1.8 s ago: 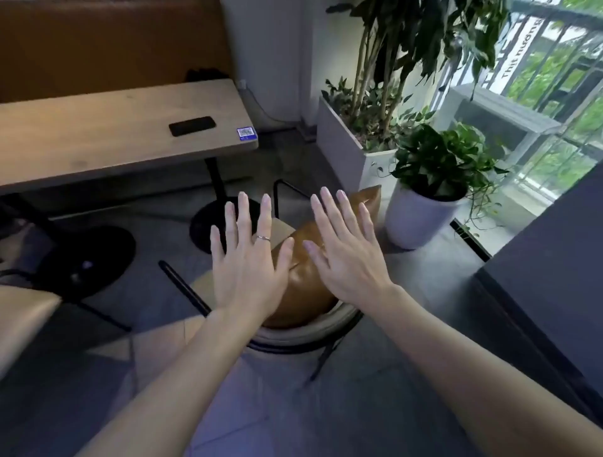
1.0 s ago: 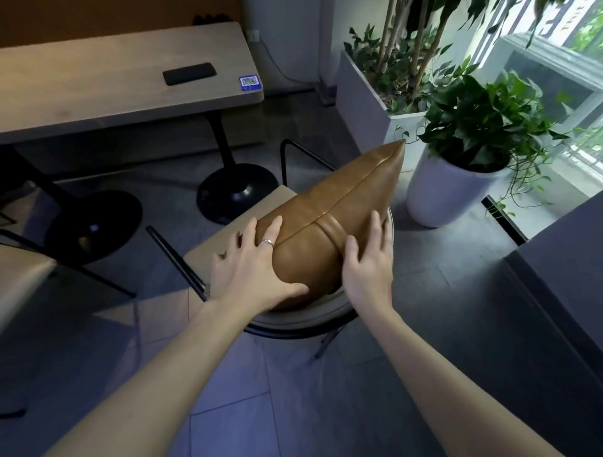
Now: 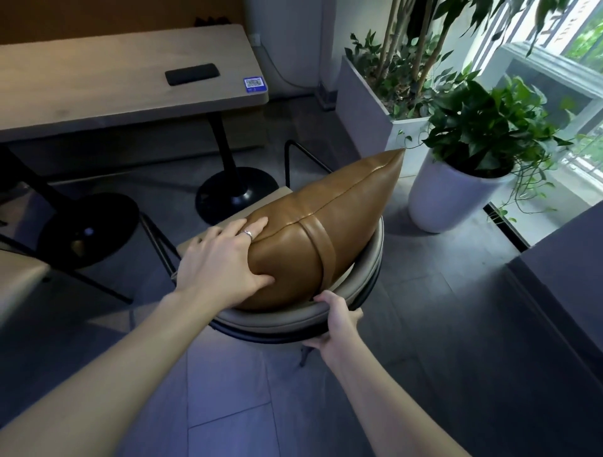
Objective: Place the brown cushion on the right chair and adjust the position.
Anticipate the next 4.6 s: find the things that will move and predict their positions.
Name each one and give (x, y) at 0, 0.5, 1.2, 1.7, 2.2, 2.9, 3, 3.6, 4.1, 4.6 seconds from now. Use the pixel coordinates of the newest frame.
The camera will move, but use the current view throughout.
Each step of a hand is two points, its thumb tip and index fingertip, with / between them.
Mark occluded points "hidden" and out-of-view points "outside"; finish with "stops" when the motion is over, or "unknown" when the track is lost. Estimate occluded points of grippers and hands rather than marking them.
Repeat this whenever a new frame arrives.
brown leather cushion: (306, 234) (260, 223) (259, 223) (263, 221) (268, 210) (218, 179) (210, 175) (200, 166) (198, 161) (184, 156)
beige chair with black metal frame: (287, 309) (244, 291) (242, 292) (244, 290) (247, 278) (210, 240) (207, 235) (195, 225) (212, 222) (200, 217)
left hand: (280, 273)/(263, 209) (225, 257)/(220, 197) (222, 255)/(220, 197) (225, 250)/(225, 194) (233, 236)/(235, 183) (183, 206)/(182, 155) (175, 202)/(174, 151) (221, 203)/(199, 137) (216, 191)/(200, 131) (209, 183)/(186, 127)
right hand: (312, 301)/(347, 303) (260, 288)/(301, 292) (253, 291)/(295, 293) (253, 281)/(289, 285) (256, 267)/(289, 275) (212, 226)/(251, 252) (203, 222)/(245, 251) (248, 215)/(278, 229) (235, 206)/(251, 217) (215, 205)/(240, 223)

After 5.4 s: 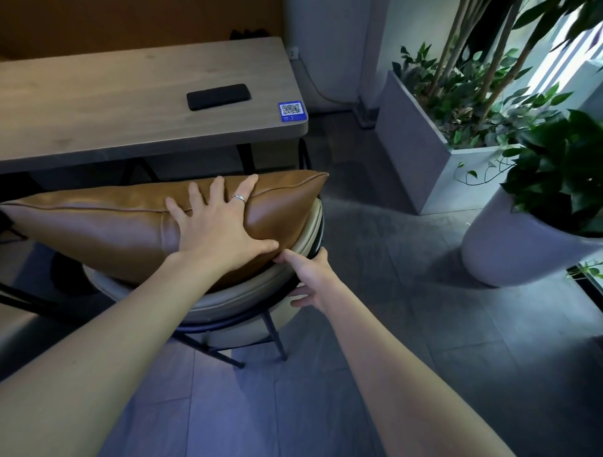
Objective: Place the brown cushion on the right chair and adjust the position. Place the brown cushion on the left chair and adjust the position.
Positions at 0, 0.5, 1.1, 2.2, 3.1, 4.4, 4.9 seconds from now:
brown leather cushion: (170, 224) (170, 224) (187, 223) (103, 246) stops
beige chair with black metal frame: (217, 302) (215, 302) (225, 301) outside stops
beige chair with black metal frame: (19, 316) (19, 316) (19, 316) (19, 316) (19, 316) (19, 316) outside
left hand: (281, 238)/(251, 168) (279, 237)/(250, 171) (230, 267)/(225, 202) unknown
right hand: (272, 258)/(311, 246) (272, 260)/(311, 245) (268, 260)/(302, 259) unknown

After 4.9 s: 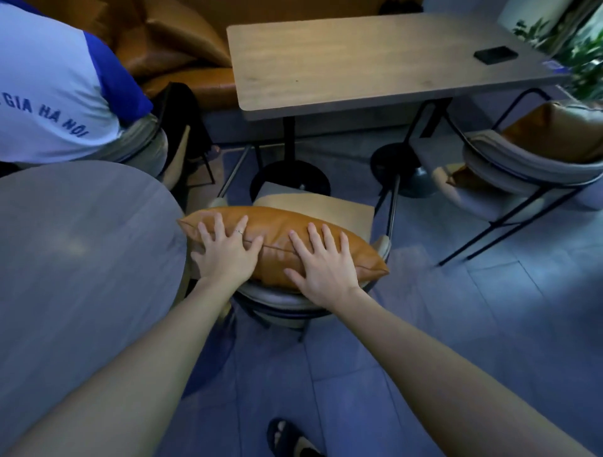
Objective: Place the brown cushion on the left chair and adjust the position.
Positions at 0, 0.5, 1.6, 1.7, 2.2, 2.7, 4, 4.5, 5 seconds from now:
brown leather cushion: (280, 245) (280, 240) (307, 231) (310, 229) (330, 214) (340, 191) (351, 186) (352, 186) (359, 188)
beige chair with black metal frame: (287, 287) (284, 283) (301, 279) (303, 278) (322, 263) (329, 244) (329, 238) (333, 238) (339, 240)
left hand: (260, 234)/(244, 214) (248, 237)/(201, 252) (260, 215)/(233, 240) (265, 213)/(234, 238) (294, 200)/(271, 223) (305, 174)/(278, 207) (294, 176)/(281, 186) (295, 176)/(277, 187) (299, 179)/(284, 189)
right hand: (285, 268)/(294, 230) (314, 299)/(329, 291) (320, 272)/(372, 274) (326, 269)/(375, 267) (354, 244)/(391, 234) (364, 216)/(388, 208) (320, 243)/(331, 225) (351, 245)/(339, 226) (358, 249)/(345, 231)

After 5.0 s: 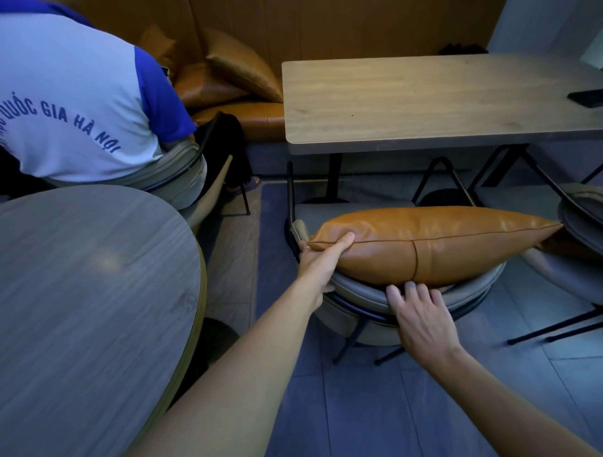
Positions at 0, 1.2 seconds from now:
left hand: (352, 232)/(328, 240) (353, 235)/(308, 225)
right hand: (424, 335)/(406, 305) (405, 321)/(403, 292)

